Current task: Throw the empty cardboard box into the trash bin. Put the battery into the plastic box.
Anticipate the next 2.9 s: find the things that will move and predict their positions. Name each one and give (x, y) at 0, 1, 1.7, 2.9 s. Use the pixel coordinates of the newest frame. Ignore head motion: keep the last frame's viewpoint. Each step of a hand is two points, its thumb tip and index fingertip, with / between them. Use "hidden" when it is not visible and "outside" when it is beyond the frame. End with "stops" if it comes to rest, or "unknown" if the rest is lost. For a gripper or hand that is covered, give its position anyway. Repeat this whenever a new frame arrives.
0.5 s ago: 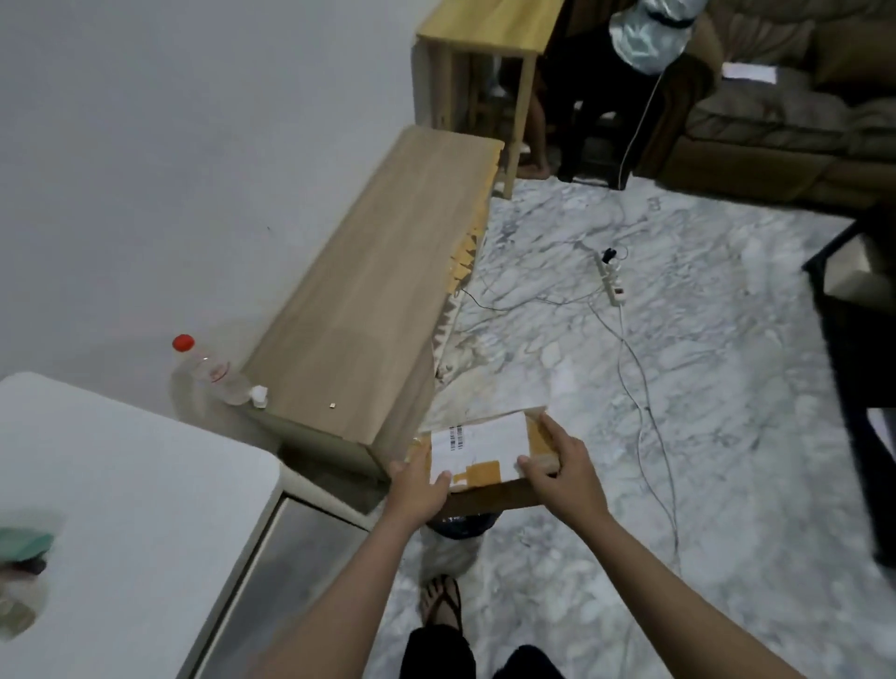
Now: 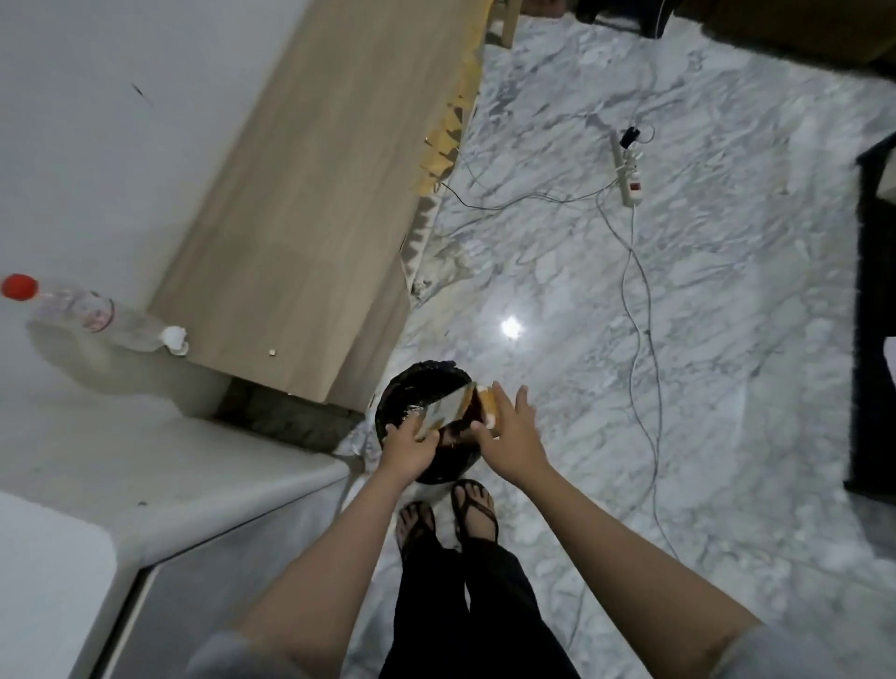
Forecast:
left hand: (439, 427)/(415, 410) outside outside outside
right hand: (471, 420)/(494, 379) outside outside outside

